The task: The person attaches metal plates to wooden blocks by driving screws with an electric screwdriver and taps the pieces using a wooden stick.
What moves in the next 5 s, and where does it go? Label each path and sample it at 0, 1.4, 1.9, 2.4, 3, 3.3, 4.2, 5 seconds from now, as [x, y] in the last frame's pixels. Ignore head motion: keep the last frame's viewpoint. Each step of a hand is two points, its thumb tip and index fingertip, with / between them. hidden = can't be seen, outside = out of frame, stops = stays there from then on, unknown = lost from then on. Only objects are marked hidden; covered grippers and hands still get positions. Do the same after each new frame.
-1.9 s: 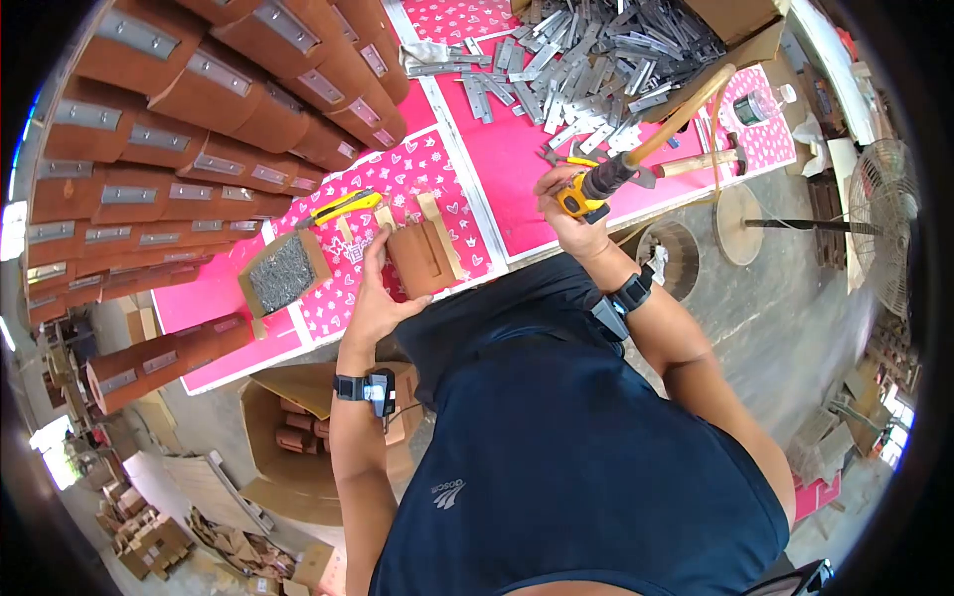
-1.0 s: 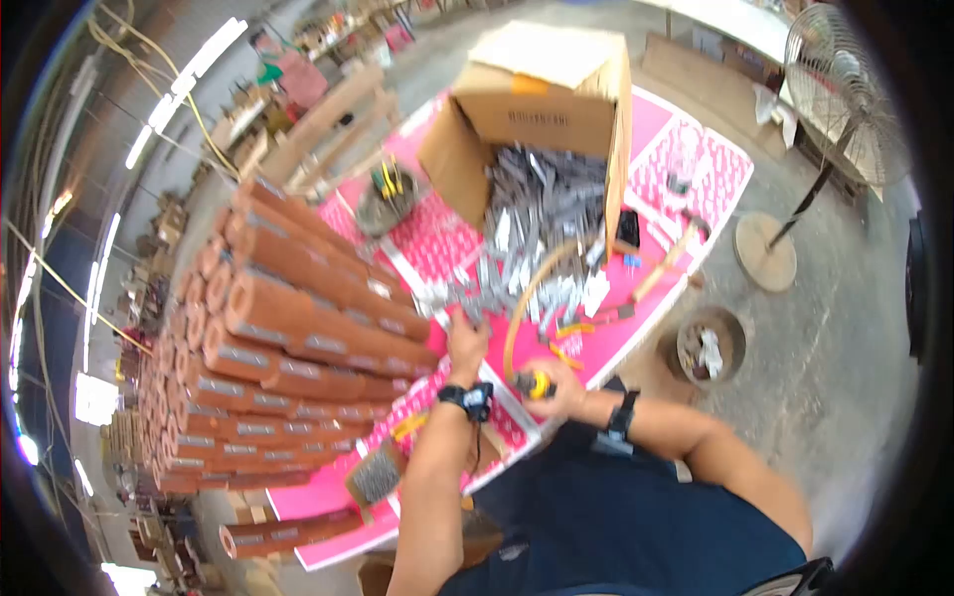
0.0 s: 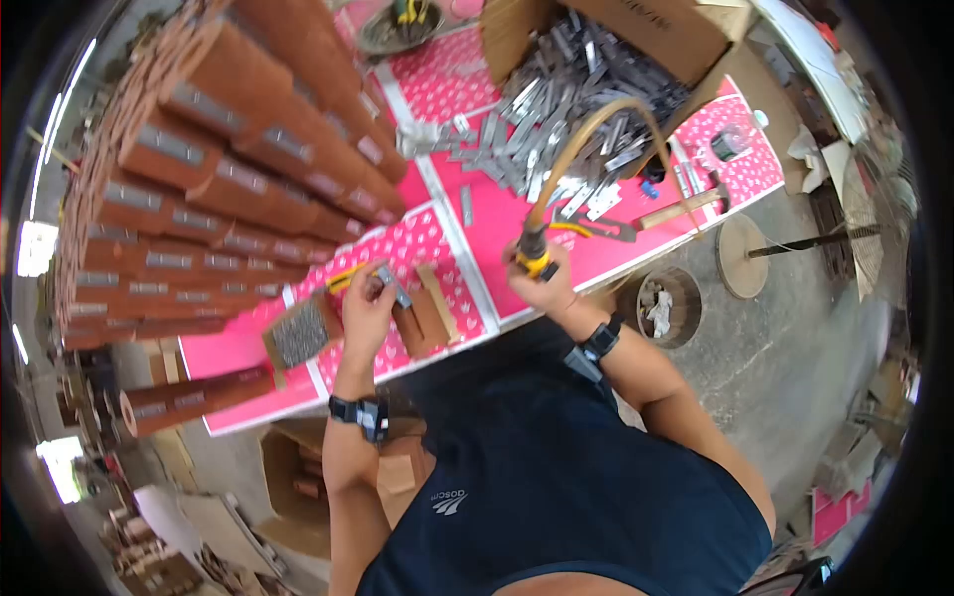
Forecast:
yellow and black power screwdriver: [532, 256] [533, 251] [525, 249] [520, 256] [506, 240] [505, 243] [532, 235] [450, 271]
flat metal plate: [394, 286] [410, 317] stops
left hand: [395, 280]/[387, 255] [418, 324]/[398, 284] [430, 350]/[399, 287] [303, 315]/[304, 312] [321, 289]/[315, 278] [318, 285]/[310, 273] [371, 339]/[369, 329] [429, 347]/[430, 338]
right hand: [510, 267]/[510, 253] [507, 265]/[507, 251] [500, 266]/[501, 249] [500, 267]/[506, 249] [499, 264]/[508, 242] [499, 267]/[508, 241] [493, 255]/[490, 240] [413, 312]/[399, 291]

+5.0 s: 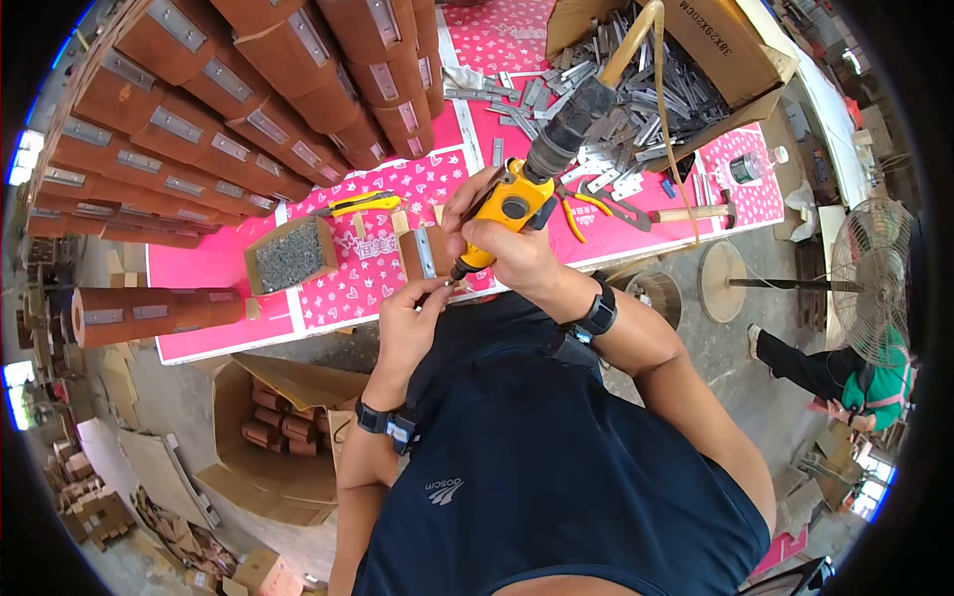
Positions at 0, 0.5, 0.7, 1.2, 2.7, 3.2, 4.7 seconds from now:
yellow and black power screwdriver: [523, 191] [497, 205] [487, 216] [434, 219] [419, 241] [540, 215] [504, 216]
left hand: [444, 287]/[445, 277] [443, 291]/[440, 284] [441, 292]/[438, 285] [425, 266]/[419, 255] [411, 268]/[390, 248] unknown
right hand: [470, 227]/[460, 201] [450, 244]/[438, 221] [439, 256]/[429, 232] [398, 254]/[392, 230] [413, 272]/[411, 242] [526, 237]/[537, 214] [507, 242]/[518, 220]

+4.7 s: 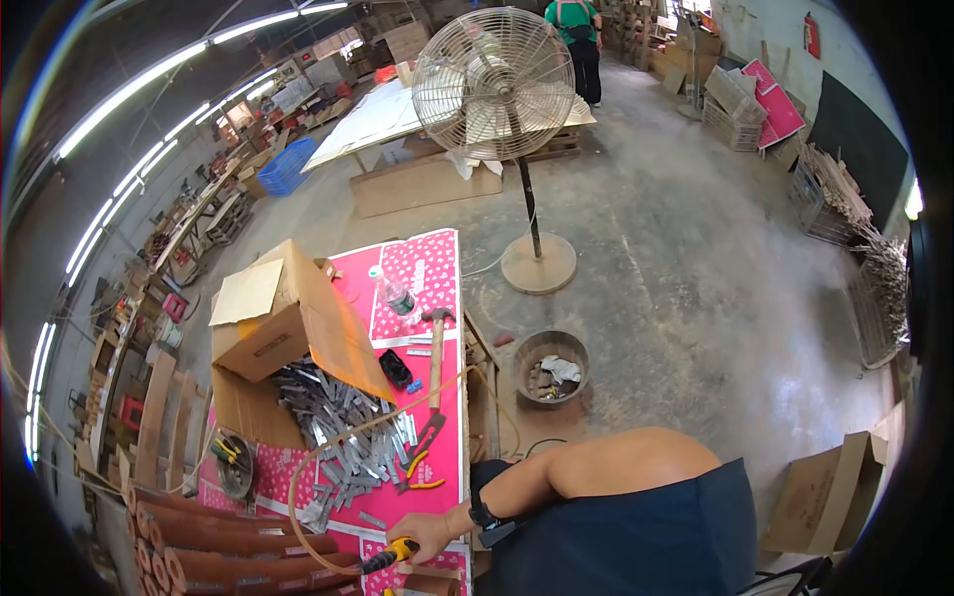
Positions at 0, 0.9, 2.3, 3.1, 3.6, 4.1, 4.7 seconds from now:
yellow and black power screwdriver: [392, 554] [352, 556] [350, 587] [351, 595] stops
right hand: [411, 556]/[398, 545] [364, 584]/[349, 580] outside outside stops

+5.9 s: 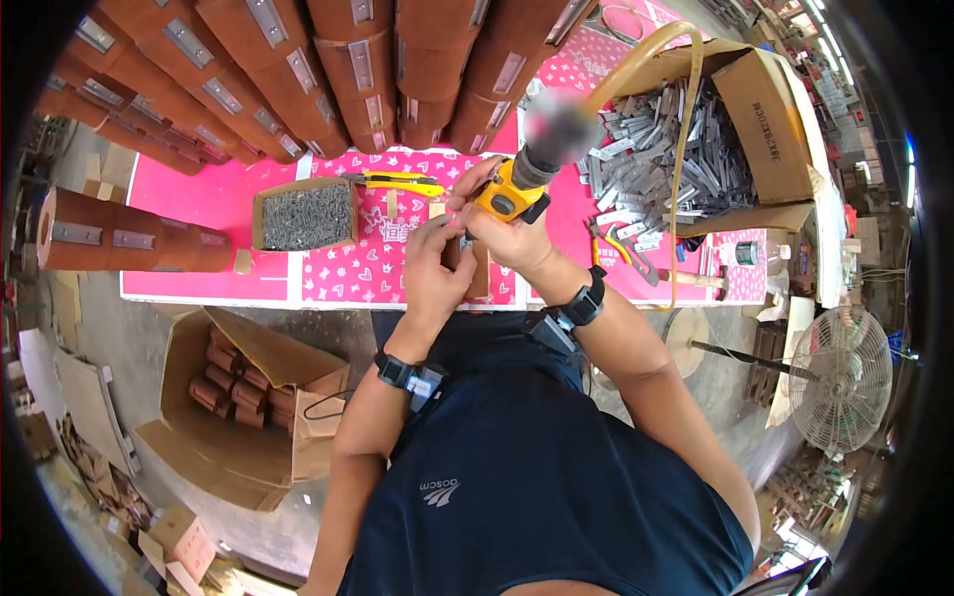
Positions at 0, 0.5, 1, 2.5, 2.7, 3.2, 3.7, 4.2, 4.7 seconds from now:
yellow and black power screwdriver: [516, 185] [520, 185] [519, 191] [513, 191] [495, 190] [505, 211] [631, 237] [623, 232] [605, 228]
small screw: hidden hidden hidden hidden hidden hidden [446, 281] [488, 279] [483, 281]
left hand: [466, 245]/[458, 225] [468, 244]/[459, 227] [467, 245]/[462, 228] [437, 238]/[433, 231] [438, 238]/[435, 231] [442, 238]/[439, 230] [446, 280]/[442, 274] [483, 283]/[480, 276] [481, 282]/[478, 275]
right hand: [465, 212]/[467, 182] [470, 210]/[470, 182] [471, 212]/[475, 182] [460, 209]/[465, 195] [451, 211]/[453, 203] [458, 226]/[459, 206] [585, 231]/[587, 207] [576, 236]/[575, 210] [556, 236]/[554, 214]

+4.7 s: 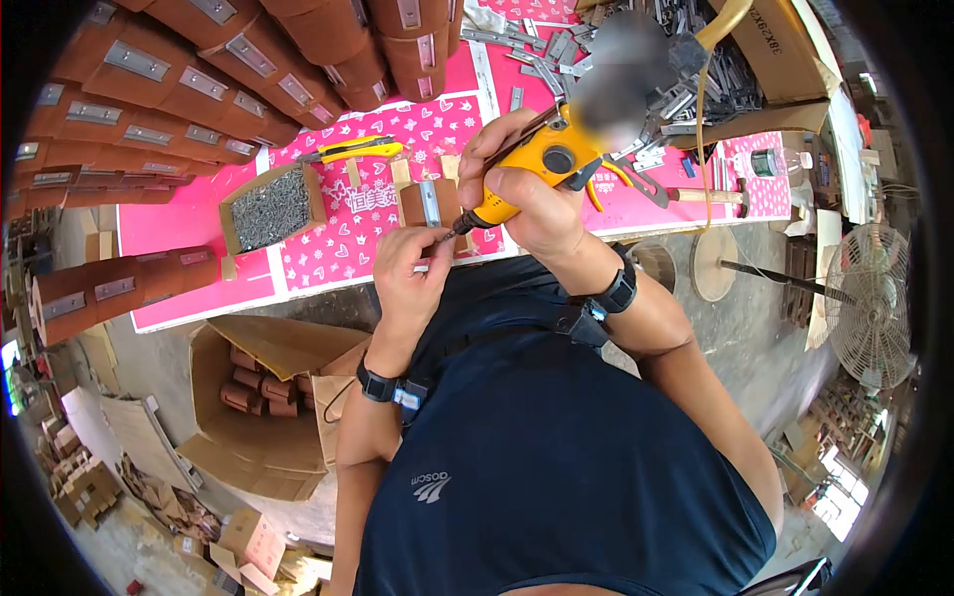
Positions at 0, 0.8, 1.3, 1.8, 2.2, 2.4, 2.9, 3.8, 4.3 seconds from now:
yellow and black power screwdriver: [556, 150] [556, 143] [490, 149] [450, 127] [438, 121] [434, 119] [427, 116] [423, 130] [441, 117]
small screw: [449, 237] [446, 231] [436, 202] hidden hidden hidden hidden hidden hidden
left hand: [448, 237]/[441, 231] [446, 231]/[439, 226] [431, 209]/[427, 198] [431, 200]/[420, 190] [432, 210]/[406, 176] [432, 222]/[401, 177] stops
right hand: [494, 173]/[485, 147] [492, 165]/[482, 137] [432, 177]/[422, 148] [398, 163]/[391, 133] [390, 160]/[382, 136] [384, 155]/[379, 134] [376, 155]/[374, 136] [379, 165]/[375, 148] [398, 150]/[390, 136]

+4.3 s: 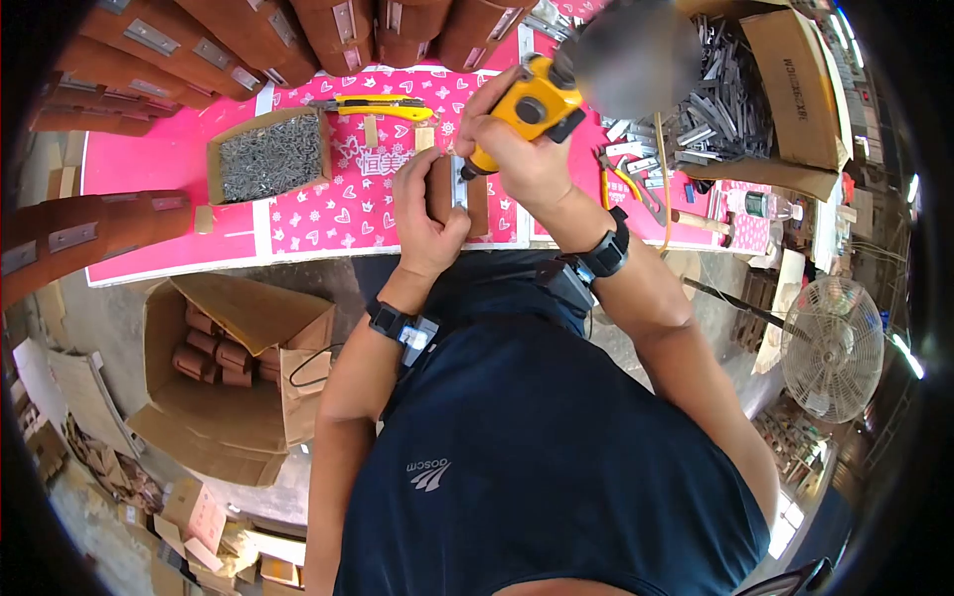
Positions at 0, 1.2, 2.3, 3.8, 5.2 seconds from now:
yellow and black power screwdriver: [537, 101] [570, 157] [526, 205] [614, 190] [633, 214]
brown cylindrical wooden block: [458, 195] [438, 200] [408, 183] [541, 201] [542, 223]
flat metal plate: [459, 182] [456, 181] [448, 178] hidden [515, 223]
small screw: hidden [443, 176] [402, 167] hidden hidden
left hand: [457, 204]/[435, 150] [455, 202]/[434, 149] [450, 198]/[423, 148] [483, 232]/[496, 149] [497, 249]/[465, 188]
right hand: [475, 121]/[473, 103] [475, 154]/[479, 138] [463, 191]/[483, 164] [585, 191]/[593, 173] [591, 195]/[608, 183]

